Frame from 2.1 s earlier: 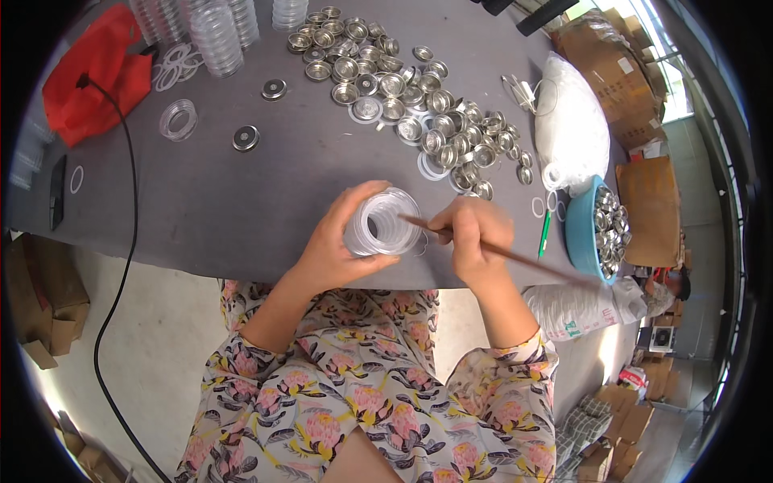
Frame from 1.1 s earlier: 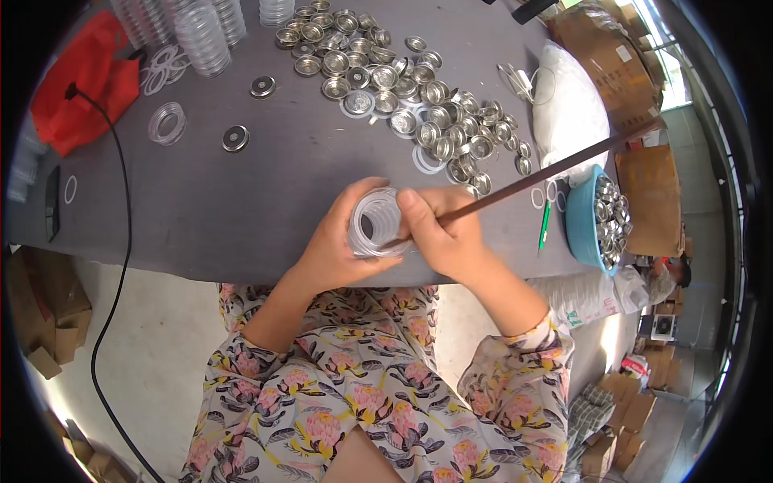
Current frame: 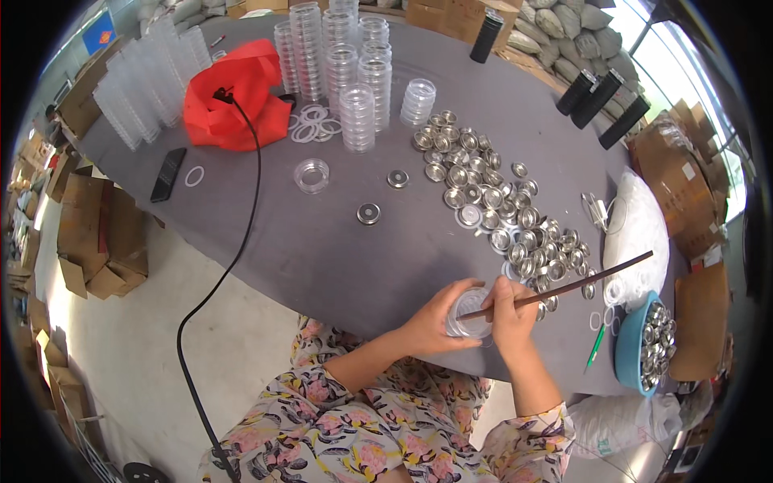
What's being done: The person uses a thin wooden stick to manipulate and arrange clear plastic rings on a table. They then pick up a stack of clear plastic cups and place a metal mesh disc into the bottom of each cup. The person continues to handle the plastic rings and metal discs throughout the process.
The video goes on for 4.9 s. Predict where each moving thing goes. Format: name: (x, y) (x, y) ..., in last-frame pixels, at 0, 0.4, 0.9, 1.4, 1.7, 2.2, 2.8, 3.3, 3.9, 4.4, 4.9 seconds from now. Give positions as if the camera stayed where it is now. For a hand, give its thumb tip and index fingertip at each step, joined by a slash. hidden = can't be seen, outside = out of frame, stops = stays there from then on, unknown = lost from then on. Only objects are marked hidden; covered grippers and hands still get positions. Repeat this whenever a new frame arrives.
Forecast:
thin wooden stick: (558, 290) (573, 298) (575, 320) (487, 404) (486, 356) (463, 375) (463, 370) (462, 371) (466, 375) stops
stack of clear plastic cups: (471, 314) (474, 314) (472, 315) (455, 318) (401, 290) (417, 306) (345, 87) (355, 65) (352, 75) stops
clear plastic ring cup: (312, 175) (312, 175) (312, 175) (312, 175) (312, 175) (312, 175) (312, 175) (312, 175) (312, 177) (395, 297) (397, 299)
left hand: (474, 343)/(478, 282) (475, 340)/(478, 279) (479, 341)/(482, 279) (445, 343)/(444, 288) (412, 309)/(389, 253) (420, 333)/(401, 278) (360, 135)/(329, 97) (359, 101)/(338, 72) (317, 170)/(302, 144) (386, 303)/(400, 266) (304, 155)/(297, 139)
right hand: (501, 275)/(487, 308) (506, 285)/(501, 311) (519, 291)/(516, 312) (473, 325)/(474, 303) (446, 303)/(437, 292) (449, 326)/(451, 310) (450, 329)/(449, 316) (448, 332)/(446, 319) (455, 331)/(450, 318) stops

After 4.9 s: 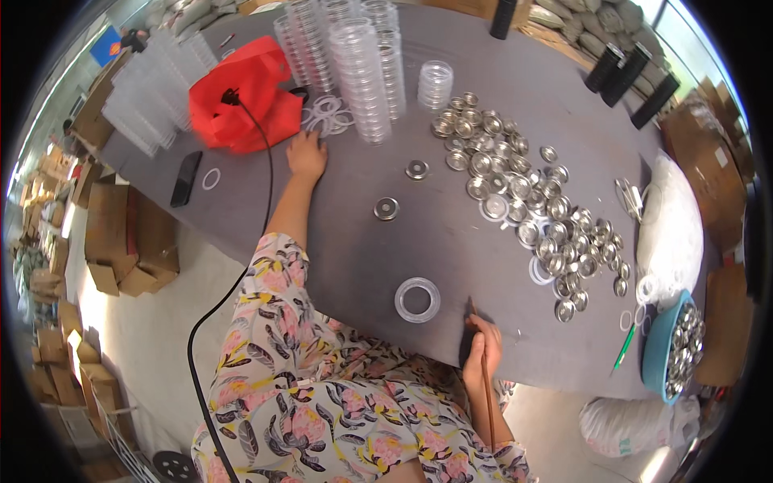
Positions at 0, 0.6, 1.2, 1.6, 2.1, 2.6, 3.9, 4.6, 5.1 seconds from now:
thin wooden stick: (487, 380) (492, 372) (502, 379) (512, 336) (478, 310) (470, 284) (561, 380) (594, 311) (594, 311)
clear plastic ring cup: (417, 299) (417, 299) (417, 299) (420, 303) (423, 307) (423, 308) (389, 221) (280, 40) (336, 7)
white gasket ring: hidden (389, 253) (420, 299) (420, 303) (423, 307) (423, 308) (389, 221) (280, 40) hidden
left hand: (324, 146)/(316, 130) (368, 254)/(365, 243) (400, 314)/(411, 312) (422, 328)/(425, 279) (428, 333)/(419, 275) (428, 332)/(418, 274) (396, 245)/(377, 192) (280, 32)/(286, 35) (364, 20)/(338, 13)
right hand: (480, 333)/(474, 319) (488, 336)/(477, 320) (506, 334)/(482, 321) (455, 295)/(456, 316) (437, 272)/(447, 286) (431, 266)/(440, 277) (574, 329)/(581, 323) (583, 342)/(601, 329) (582, 342)/(601, 331)

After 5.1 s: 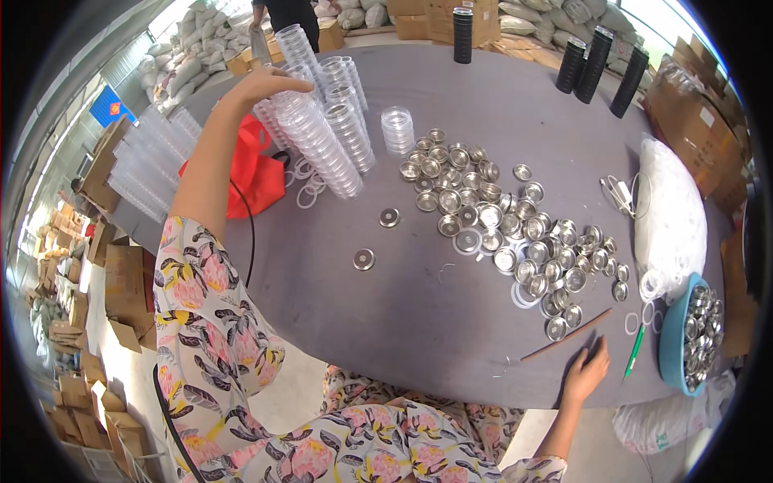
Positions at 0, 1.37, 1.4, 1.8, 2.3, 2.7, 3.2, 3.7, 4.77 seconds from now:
stack of clear plastic cups: (303, 124) (303, 124) (303, 124) (311, 127) (322, 148) (309, 139) (267, 120) (465, 289) (457, 299)
stack of clear plastic cups: (337, 174) (337, 174) (337, 174) (337, 174) (341, 184) (330, 182) (369, 236) (437, 326) hidden
clear plastic ring cup: (284, 80) (295, 99) (296, 99) (305, 105) hidden hidden hidden (497, 271) (450, 279)
metal mesh disc: (364, 258) (364, 258) (364, 258) (364, 258) (364, 258) (364, 258) (364, 258) (364, 258) (462, 293)
left hand: (306, 90)/(289, 83) (306, 99)/(289, 85) (306, 99)/(290, 86) (316, 107)/(286, 87) (337, 164)/(305, 149) (350, 191)/(324, 162) (361, 229)/(351, 199) (413, 317)/(410, 273) (429, 336)/(457, 305)
right hand: (586, 353)/(605, 338) (516, 311)/(519, 290) (511, 313)/(513, 291) (430, 230)/(424, 190) (285, 130)/(277, 106) (291, 149)/(280, 118) (251, 174)/(234, 135) (443, 294)/(462, 259) (409, 313)/(503, 260)

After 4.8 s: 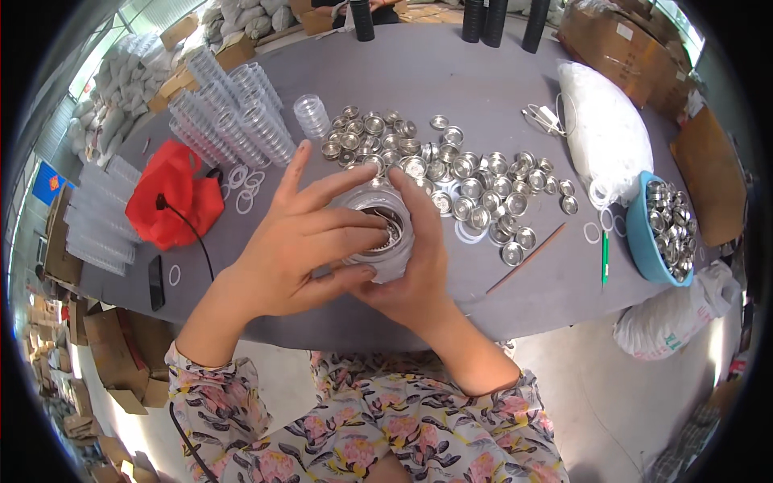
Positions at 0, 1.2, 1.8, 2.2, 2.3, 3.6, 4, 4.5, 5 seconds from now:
stack of clear plastic cups: (379, 235) (384, 243) (398, 248) (403, 256) (404, 258) (392, 253) (395, 253) (390, 259) (399, 256)
clear plastic ring cup: (376, 226) (375, 228) (325, 241) (334, 243) (334, 243) hidden hidden hidden hidden
metal mesh disc: (380, 228) (376, 227) (326, 239) (334, 242) (334, 242) hidden hidden hidden hidden
metal mesh disc: (316, 198) (316, 198) (316, 198) (322, 195) (323, 196) (375, 242) (381, 232) (348, 218) (312, 235)
clear plastic ring cup: hidden hidden hidden hidden hidden (374, 245) (379, 236) (340, 216) (314, 235)
left hand: (361, 275)/(376, 238) (363, 271)/(374, 249) (330, 252)/(326, 244) (332, 202)/(327, 189) (332, 204)/(328, 189) (364, 289)/(393, 244) (368, 286)/(391, 253) (335, 250)/(345, 220) (322, 251)/(322, 240)
right hand: (341, 264)/(402, 182) (339, 279)/(397, 186) (352, 286)/(406, 194) (361, 288)/(427, 196) (364, 288)/(426, 197) (351, 286)/(398, 203) (349, 288)/(399, 203) (353, 295)/(397, 204) (358, 298)/(397, 213)

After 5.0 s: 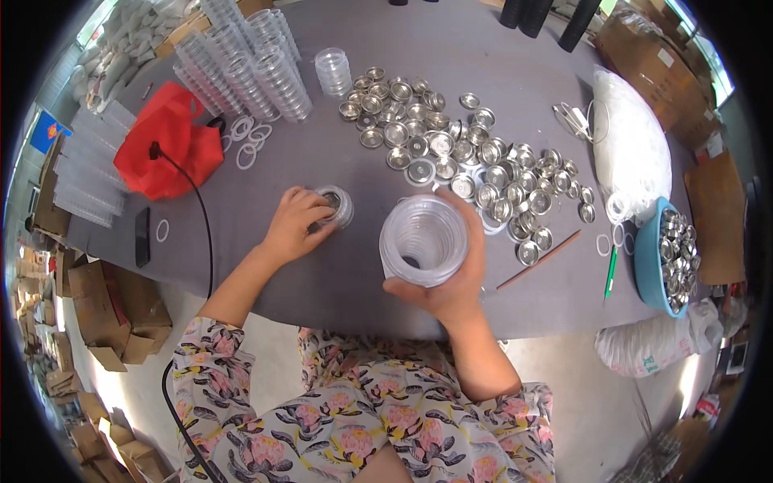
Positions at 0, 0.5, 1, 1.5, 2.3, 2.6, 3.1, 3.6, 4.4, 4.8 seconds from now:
stack of clear plastic cups: (424, 242) (417, 243) (418, 244) (414, 251) (418, 248) (419, 253) (421, 250) (416, 241) (409, 249) (404, 249)
metal mesh disc: (371, 138) (366, 140) (422, 241) (414, 222) (327, 203) (327, 203) (327, 203) (327, 203) hidden hidden
metal mesh disc: hidden hidden hidden hidden hidden hidden (265, 160) (363, 164) (409, 237) (320, 197)
clear plastic ring cup: hidden (417, 243) (417, 241) (416, 226) (329, 205) (329, 205) (329, 205) (329, 205) hidden hidden
clear plastic ring cup: hidden hidden hidden hidden hidden hidden hidden (424, 248) (439, 255) (331, 206)
left hand: (329, 220)/(331, 207) (370, 158)/(370, 145) (383, 282)/(410, 260) (389, 259)/(397, 243) (274, 164)/(269, 150) (260, 147)/(245, 137) (270, 168)/(262, 145) (336, 200)/(338, 180) (376, 269)/(392, 251) (320, 219)/(322, 209)
right hand: (376, 286)/(435, 196) (375, 292)/(434, 202) (372, 282)/(433, 199) (374, 282)/(429, 195) (378, 291)/(428, 207) (380, 296)/(429, 212) (381, 289)/(432, 209) (378, 279)/(432, 203) (371, 283)/(434, 195) (373, 284)/(420, 202)

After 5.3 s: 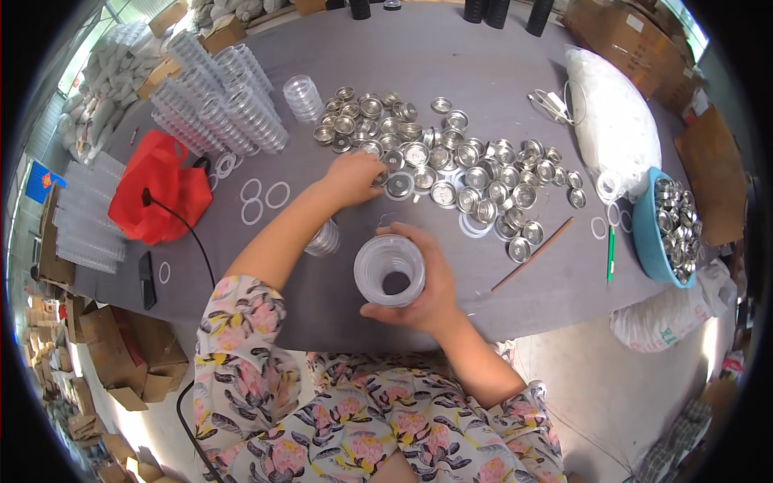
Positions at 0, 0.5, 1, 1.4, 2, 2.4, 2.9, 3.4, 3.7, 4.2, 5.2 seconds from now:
metal mesh disc: (378, 176) (392, 222) (394, 272) (341, 212) (308, 223) (305, 222) (305, 222) (305, 222) (305, 222) (305, 222) hidden
metal mesh disc: (399, 185) (399, 185) (399, 185) (399, 185) (399, 185) (406, 191) (402, 201) (386, 188) (385, 259) (393, 271) (301, 215)
clear plastic ring cup: hidden (397, 268) (392, 271) (344, 211) (314, 227) (308, 222) (308, 222) (308, 222) (308, 222) (308, 222) hidden
clear plastic ring cup: hidden hidden hidden hidden hidden hidden hidden (380, 270) (385, 271) (389, 271) (303, 216)
white gasket ring: (399, 187) (399, 187) (399, 187) (399, 187) (399, 187) (394, 200) (389, 217) stops
left hand: (375, 190)/(373, 181) (357, 248)/(368, 231) (370, 305)/(387, 283) (315, 241)/(320, 226) (331, 226)/(325, 213) (400, 200)/(403, 181) (383, 223)/(387, 204) (402, 200)/(402, 191) (363, 289)/(380, 278) (373, 309)/(391, 291) (396, 220)/(402, 206)

